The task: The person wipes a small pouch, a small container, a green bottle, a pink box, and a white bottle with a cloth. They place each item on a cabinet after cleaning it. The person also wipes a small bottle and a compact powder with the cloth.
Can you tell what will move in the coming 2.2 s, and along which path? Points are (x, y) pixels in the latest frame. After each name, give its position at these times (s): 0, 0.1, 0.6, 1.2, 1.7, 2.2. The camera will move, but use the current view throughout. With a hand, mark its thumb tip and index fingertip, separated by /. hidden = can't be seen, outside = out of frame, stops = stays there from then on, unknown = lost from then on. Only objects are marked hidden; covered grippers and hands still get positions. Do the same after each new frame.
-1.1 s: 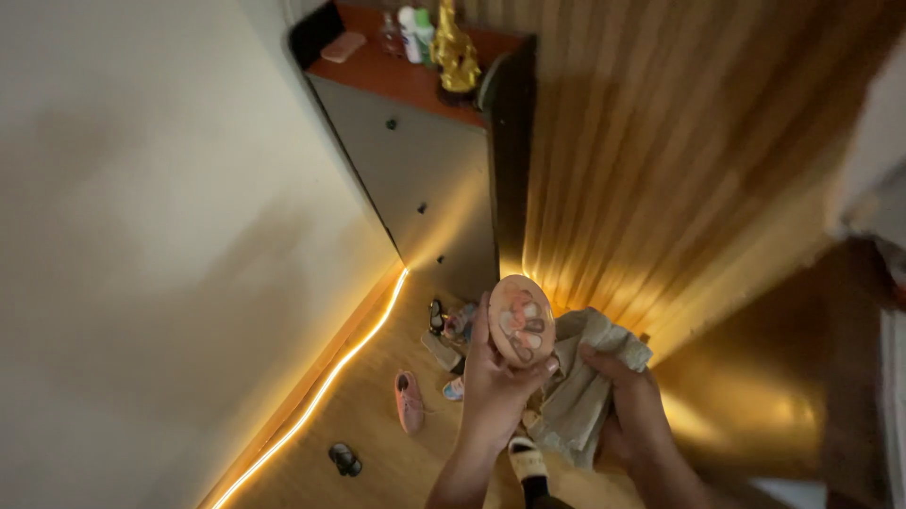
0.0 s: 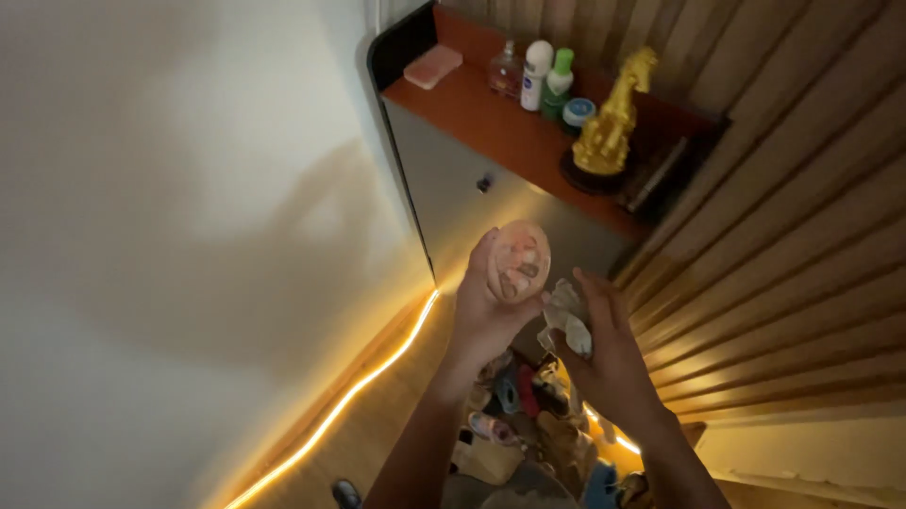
pink oval patterned case: (518, 262) (495, 231) (420, 87) (438, 68) (421, 59) (431, 62)
light grey cloth: (566, 320) (541, 299) (479, 227) (489, 220) (492, 220) (597, 302)
left hand: (546, 296)/(499, 230) (522, 269)/(478, 203) (440, 116)/(415, 79) (438, 97)/(444, 66) (453, 91)/(452, 68) (585, 290)/(589, 254)
right hand: (551, 337)/(574, 271) (527, 313)/(548, 249) (468, 233)/(484, 186) (479, 220)/(497, 182) (482, 220)/(504, 184) (598, 311)/(602, 293)

